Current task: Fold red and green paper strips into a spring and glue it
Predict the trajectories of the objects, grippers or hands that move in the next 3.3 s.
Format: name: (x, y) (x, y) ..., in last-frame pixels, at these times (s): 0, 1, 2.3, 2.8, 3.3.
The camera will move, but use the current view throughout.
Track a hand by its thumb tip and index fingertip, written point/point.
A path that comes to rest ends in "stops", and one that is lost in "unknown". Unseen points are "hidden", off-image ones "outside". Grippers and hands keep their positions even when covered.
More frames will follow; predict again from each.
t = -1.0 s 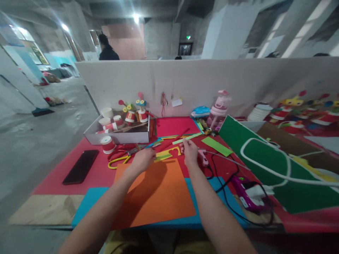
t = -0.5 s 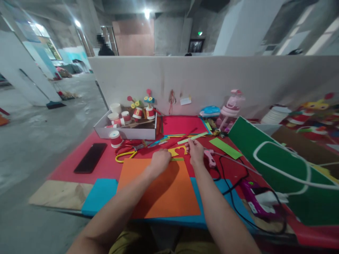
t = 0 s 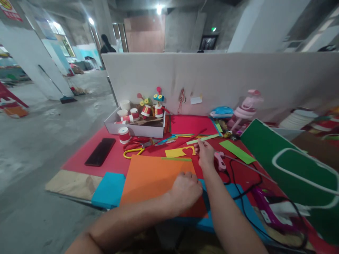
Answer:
green paper strip: (176, 159) (160, 126) (192, 138) stops
blue paper strip: (165, 140) (165, 140) (165, 140) (170, 136) (169, 130)
left hand: (197, 186)/(195, 188) (157, 135)/(155, 137) (169, 135)/(169, 136) (167, 137)/(166, 138) (166, 137)/(165, 139)
right hand: (200, 138)/(198, 145) (195, 139)/(195, 145) (194, 139)/(191, 143) stops

